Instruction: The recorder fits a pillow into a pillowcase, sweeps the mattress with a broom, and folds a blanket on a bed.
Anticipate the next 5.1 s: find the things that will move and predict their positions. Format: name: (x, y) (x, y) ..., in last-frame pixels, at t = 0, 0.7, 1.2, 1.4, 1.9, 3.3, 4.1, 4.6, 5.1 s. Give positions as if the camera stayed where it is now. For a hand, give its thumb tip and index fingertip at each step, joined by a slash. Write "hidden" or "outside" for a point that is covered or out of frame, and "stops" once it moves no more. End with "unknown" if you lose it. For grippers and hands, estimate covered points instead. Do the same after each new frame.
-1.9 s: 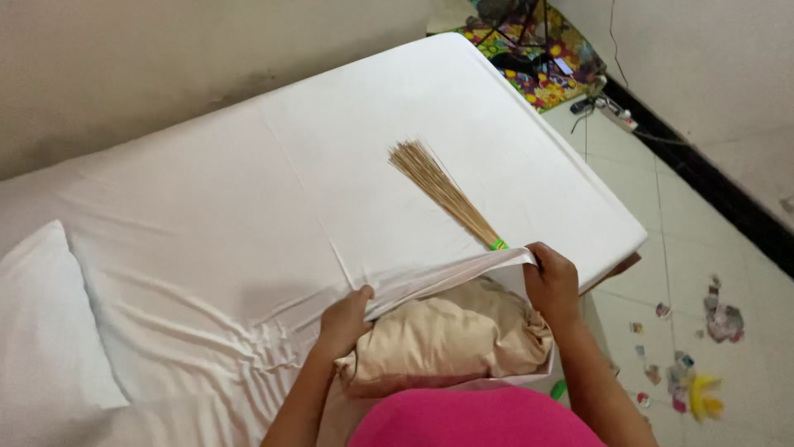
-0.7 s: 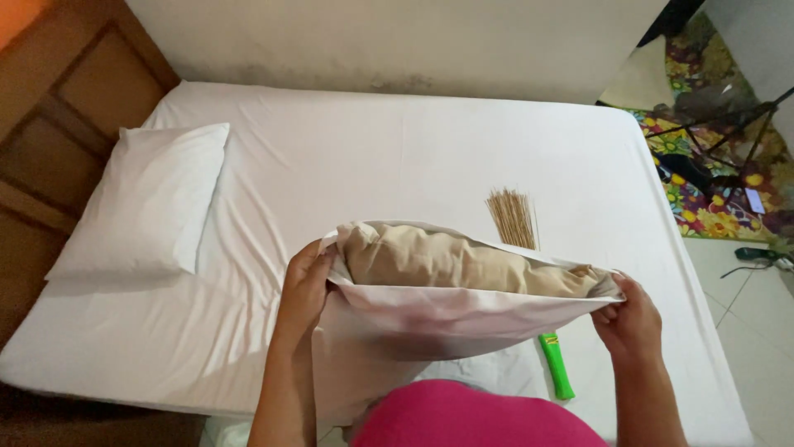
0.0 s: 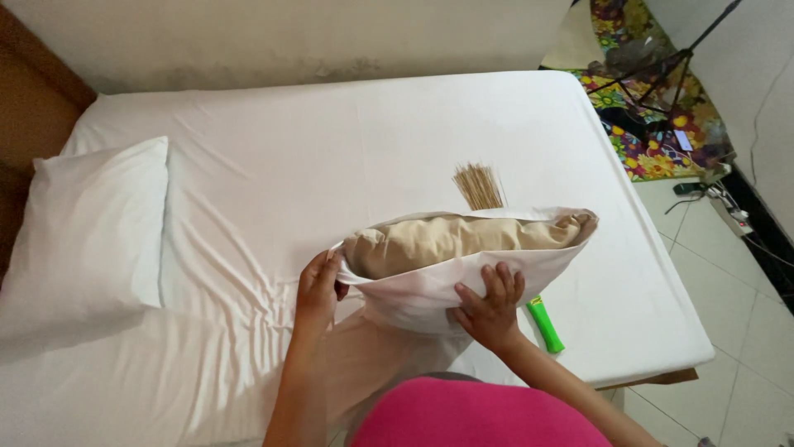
beige pillow: (459, 241) (450, 248) (449, 277) (457, 287) (452, 295) hidden hidden hidden hidden
white pillowcase: (447, 288) (444, 295) (447, 324) (455, 332) (465, 335) (464, 332) (449, 331) (435, 333) (392, 313)
left hand: (338, 255)/(353, 256) (359, 267)/(329, 260) (347, 281)/(342, 276) (362, 303)/(363, 305) (358, 290)/(348, 273) (427, 322)/(423, 282) (393, 304)/(395, 299) (330, 315)/(344, 296) (506, 325)/(496, 300)
right hand: (455, 302)/(462, 284) (528, 281)/(559, 267) (553, 291)/(556, 273) (559, 301)/(560, 280) (567, 329)/(548, 309) (531, 297)/(523, 290) (542, 303)/(532, 293) (545, 305)/(542, 295) (498, 285)/(496, 280)

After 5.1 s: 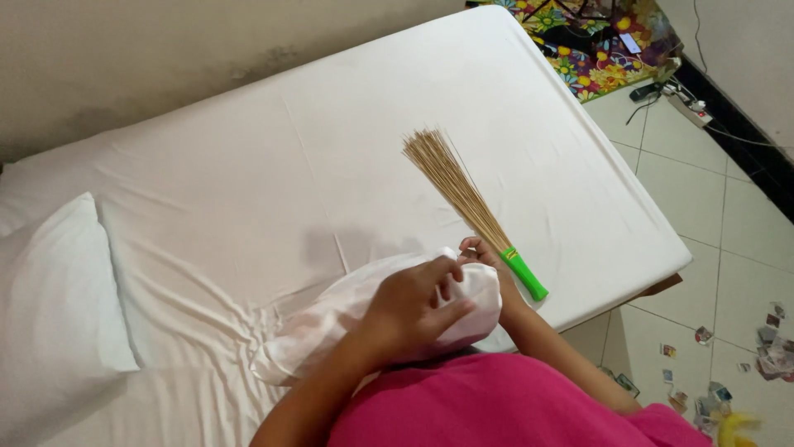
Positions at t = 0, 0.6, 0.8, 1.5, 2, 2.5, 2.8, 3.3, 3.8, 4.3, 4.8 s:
white pillowcase: (362, 313) (376, 308) (376, 307) (378, 309) (377, 306) (377, 310) (382, 313) (384, 312) (377, 308) (372, 314) (497, 280)
left hand: (469, 305)/(457, 279) (480, 277)/(472, 278) (484, 283)/(477, 292) (490, 284)/(482, 292) (492, 280)/(480, 283) (499, 283)/(496, 290) (499, 282)/(498, 289) (502, 285)/(501, 285) (508, 292)/(501, 288) (499, 292)/(495, 280) (410, 299)/(396, 270)
right hand: (465, 255)/(463, 249) (503, 279)/(504, 259) (495, 284)/(498, 270) (501, 279)/(497, 277) (503, 275)/(498, 281) (503, 278)/(501, 273) (507, 295)/(514, 286) (513, 293)/(522, 287) (520, 296)/(531, 293) (508, 284)/(521, 283) (653, 234)/(648, 243)

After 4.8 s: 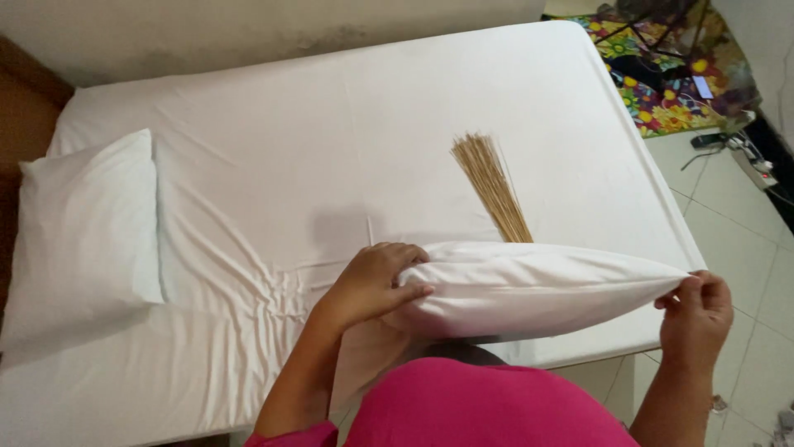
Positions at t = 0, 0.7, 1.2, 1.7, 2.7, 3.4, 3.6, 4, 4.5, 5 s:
white pillowcase: (521, 288) (523, 271) (535, 277) (537, 271) (536, 265) stops
left hand: (433, 289)/(424, 259) (460, 256)/(459, 253) (458, 252)/(460, 231) (456, 250)/(456, 239) (463, 242)/(460, 239) (464, 270)/(460, 264) (464, 269)/(460, 264) (468, 272)/(462, 268) (460, 268)/(452, 261) (456, 267)/(447, 261)
right hand: (691, 274)/(685, 282) (508, 293)/(522, 281) (450, 268)/(472, 261) (460, 264)/(468, 250) (469, 274)/(462, 269) (474, 271)/(469, 270) (470, 275)/(469, 266) (471, 276)/(465, 266) (466, 276)/(464, 273) (472, 276)/(469, 273)

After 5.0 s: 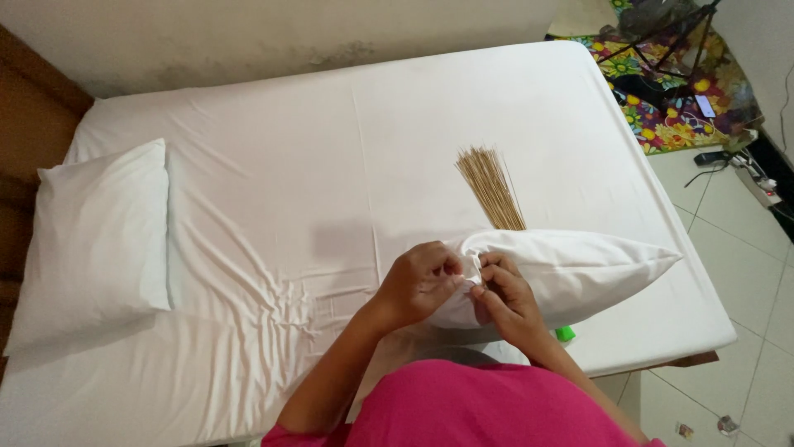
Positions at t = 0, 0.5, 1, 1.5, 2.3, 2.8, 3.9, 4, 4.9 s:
white pillowcase: (541, 277) (529, 278) (450, 279) (482, 267) (427, 310) (435, 335) (428, 322) (426, 317) (259, 260)
left hand: (461, 280)/(452, 274) (435, 267)/(430, 261) (309, 265)/(315, 262) (330, 223)/(335, 223) (290, 317)/(316, 304) (371, 326)/(367, 333) (379, 341)/(365, 330) (383, 341)/(367, 330) (146, 223)/(132, 218)
right hand: (476, 289)/(474, 286) (497, 284)/(498, 277) (612, 250)/(616, 231) (682, 207)/(667, 221) (587, 287)/(559, 290) (507, 307)/(495, 311) (529, 283)/(523, 285) (518, 268)/(513, 272) (280, 210)/(283, 222)

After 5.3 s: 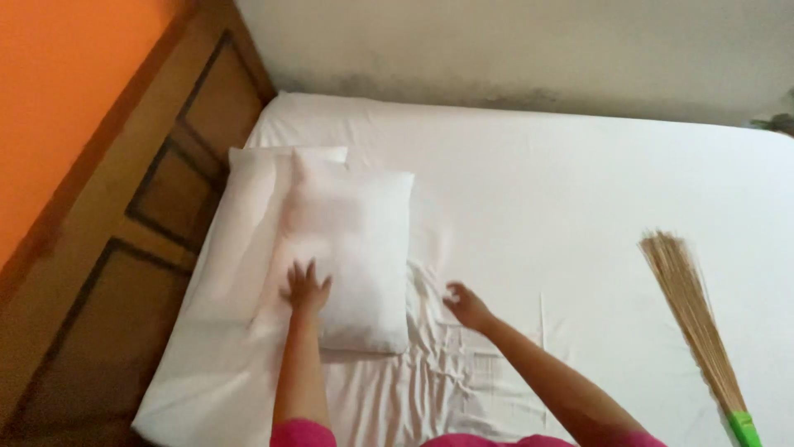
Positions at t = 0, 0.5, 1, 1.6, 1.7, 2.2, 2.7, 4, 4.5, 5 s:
white pillowcase: (341, 255) (319, 265) (338, 226) stops
stick broom with green handle: (707, 350) (707, 350) (703, 337) (646, 315) (599, 340) outside (633, 341) outside outside (645, 397)
left hand: (332, 278)/(311, 259) (356, 345)/(328, 322) (494, 379)/(490, 353) (617, 370)/(616, 350) (632, 373)/(629, 353) (651, 362)/(645, 346) (667, 358)/(663, 342) outside/(615, 431) outside outside
right hand: (444, 299)/(450, 284) outside (683, 444)/(712, 443) (611, 428)/(630, 414) (601, 443)/(612, 426) outside (658, 415)/(665, 403) outside outside outside

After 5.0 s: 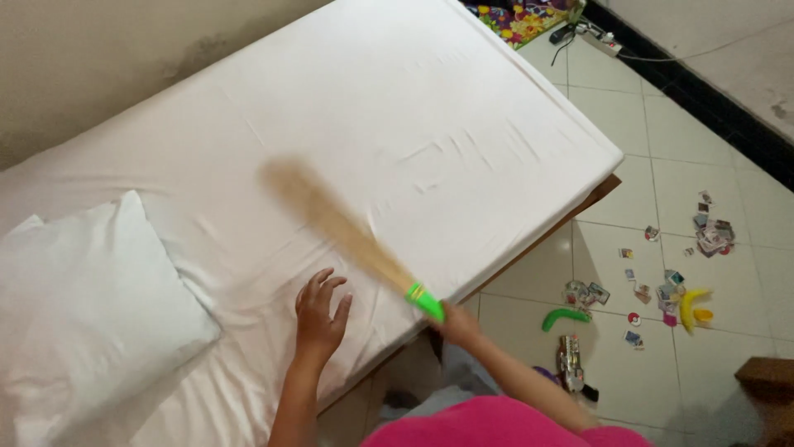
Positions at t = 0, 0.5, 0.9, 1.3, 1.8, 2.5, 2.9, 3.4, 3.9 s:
stick broom with green handle: (362, 248) (598, 179) (425, 190) (579, 115) (377, 169) (358, 165) (331, 101) (340, 190) (381, 58)
left hand: (348, 296)/(342, 281) (375, 223)/(368, 213) (435, 158)/(429, 147) (395, 135)/(389, 127) (359, 87)/(352, 79) (344, 107)/(336, 101) (335, 114)/(326, 107) (315, 156)/(304, 150) (261, 208)/(249, 203)
right hand: (428, 318)/(441, 307) (573, 234)/(565, 254) (474, 239)/(483, 231) (564, 174)/(559, 195) (442, 196)/(446, 187) (415, 203)/(424, 202) (405, 148)/(412, 147) (429, 206)/(427, 205) (379, 117)/(384, 121)

